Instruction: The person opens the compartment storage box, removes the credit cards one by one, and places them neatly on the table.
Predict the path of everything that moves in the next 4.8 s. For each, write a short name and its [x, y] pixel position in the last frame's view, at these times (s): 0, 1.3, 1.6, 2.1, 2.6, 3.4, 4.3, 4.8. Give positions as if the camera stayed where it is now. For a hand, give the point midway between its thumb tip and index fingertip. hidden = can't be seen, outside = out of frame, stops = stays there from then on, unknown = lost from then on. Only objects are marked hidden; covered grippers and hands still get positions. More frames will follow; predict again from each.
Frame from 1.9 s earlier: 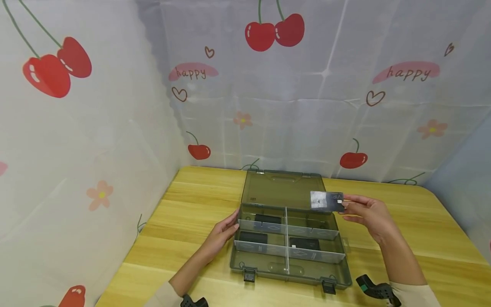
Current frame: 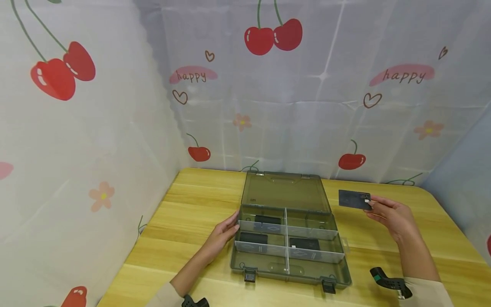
black credit card: [354, 200] [364, 212] [362, 215] [361, 216] [359, 217] [355, 217] stops
right hand: [370, 199] [378, 211] [378, 214] [375, 214] [375, 215] [382, 213] [375, 196] [367, 194]

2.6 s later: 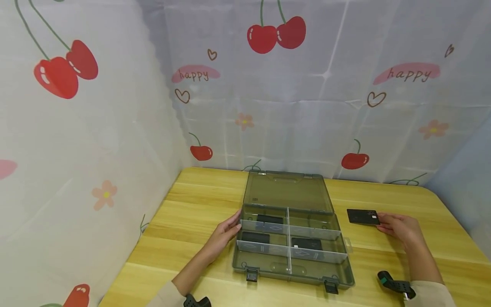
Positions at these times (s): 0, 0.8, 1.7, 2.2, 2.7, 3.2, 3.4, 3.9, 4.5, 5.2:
right hand: [378, 215] [386, 213] [379, 196] [370, 194] [355, 195] [342, 197] [340, 200] [335, 217] [333, 235] [331, 235]

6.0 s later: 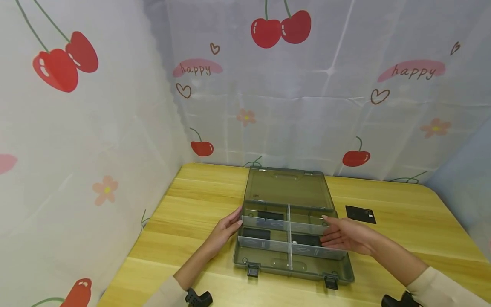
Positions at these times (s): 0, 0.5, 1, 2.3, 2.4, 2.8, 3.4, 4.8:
black credit card: [307, 241] [306, 241] [305, 241] [304, 237] [304, 237] [304, 236] [305, 232] [335, 206]
right hand: [326, 226] [325, 228] [323, 230] [315, 232] [314, 232] [315, 232] [319, 227] [350, 203]

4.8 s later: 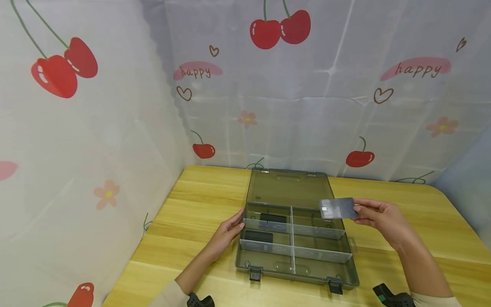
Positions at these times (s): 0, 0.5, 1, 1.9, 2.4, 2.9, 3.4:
black credit card: [338, 208] [351, 201] [359, 199] [370, 197] [377, 198] [384, 199] [389, 201]
right hand: [353, 205] [371, 199] [378, 198] [389, 196] [395, 198] [402, 200] [406, 204]

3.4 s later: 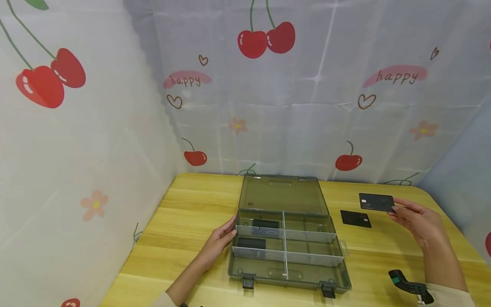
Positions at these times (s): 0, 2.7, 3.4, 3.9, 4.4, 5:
black credit card: [377, 202] [385, 220] [383, 221] stops
right hand: [393, 204] [404, 220] [404, 218] [405, 206] [386, 197] [370, 195]

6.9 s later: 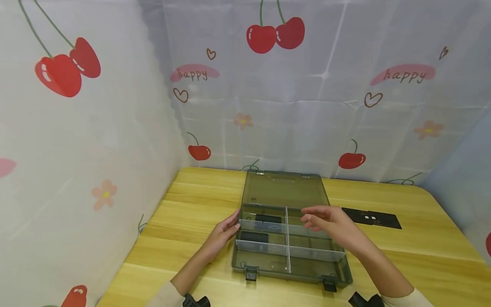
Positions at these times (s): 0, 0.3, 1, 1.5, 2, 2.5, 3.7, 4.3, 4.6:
right hand: [305, 214] [297, 217] [285, 221] [280, 223] [276, 224] [274, 225] stops

